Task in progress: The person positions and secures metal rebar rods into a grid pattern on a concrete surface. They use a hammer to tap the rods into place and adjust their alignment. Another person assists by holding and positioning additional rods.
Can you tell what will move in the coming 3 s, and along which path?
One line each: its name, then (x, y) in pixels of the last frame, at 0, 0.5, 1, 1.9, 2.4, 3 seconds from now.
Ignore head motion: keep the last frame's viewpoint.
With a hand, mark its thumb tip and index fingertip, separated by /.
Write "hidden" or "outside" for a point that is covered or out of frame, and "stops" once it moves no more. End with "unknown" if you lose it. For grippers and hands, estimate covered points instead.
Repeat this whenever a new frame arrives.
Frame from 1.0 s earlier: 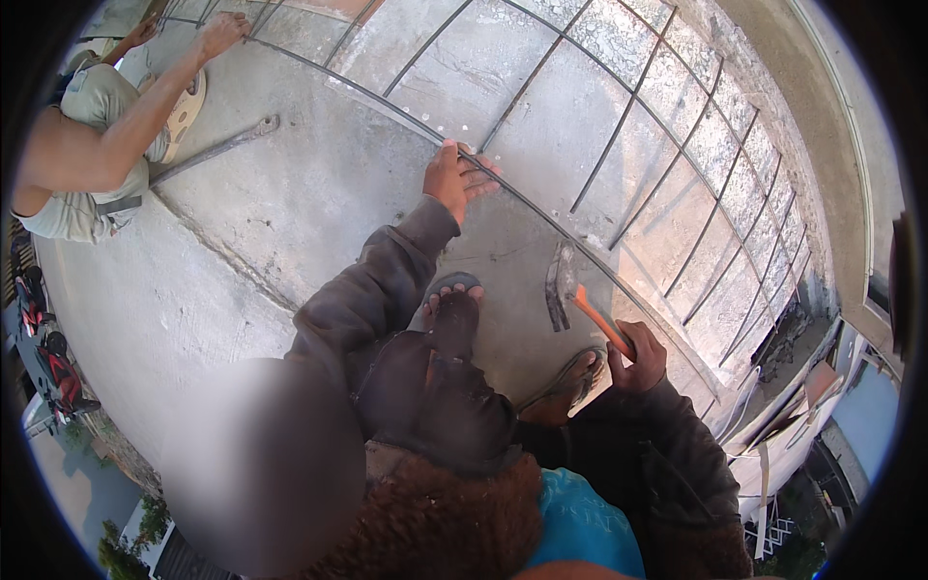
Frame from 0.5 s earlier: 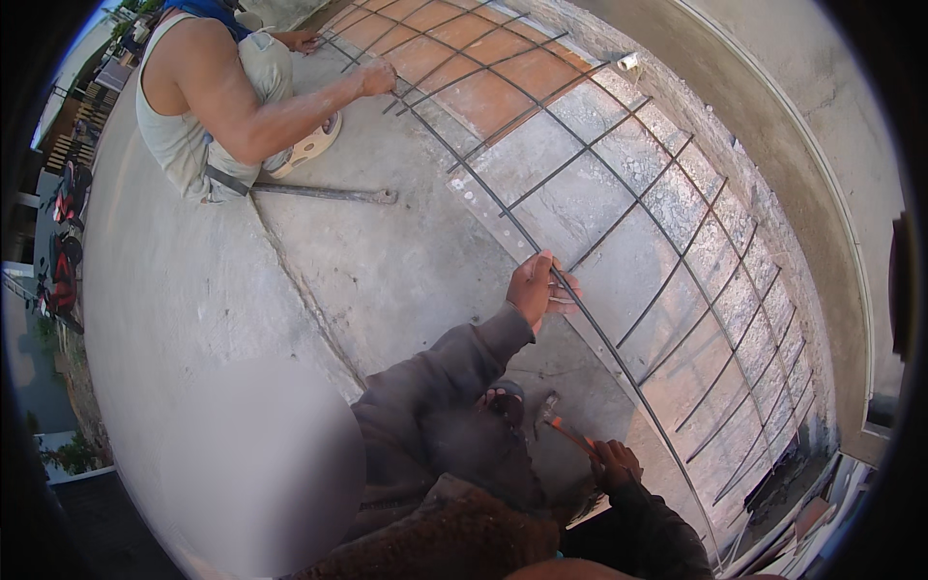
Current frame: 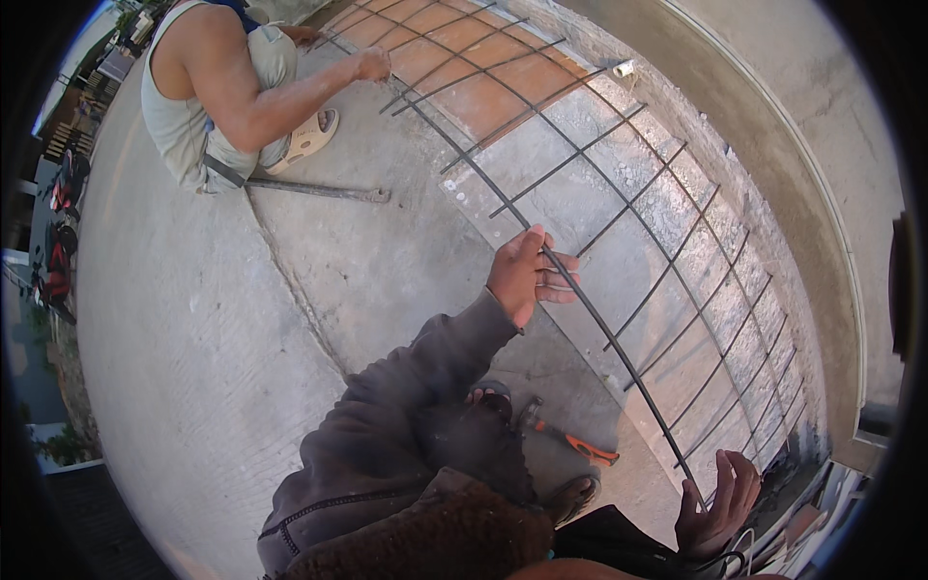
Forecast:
long steel rebar rod: (539, 244) (529, 204) (495, 258) (478, 262) (470, 270) (466, 271)
left hand: (541, 227)/(552, 242) (521, 187)/(538, 204) (492, 244)/(503, 258) (482, 260)/(476, 279) (473, 266)/(463, 283) (468, 265)/(461, 286)
right hand: (691, 482)/(715, 463) (713, 502)/(708, 494) (612, 489)/(605, 482) (574, 467)/(577, 457) (567, 472)/(573, 462) (566, 472)/(567, 463)

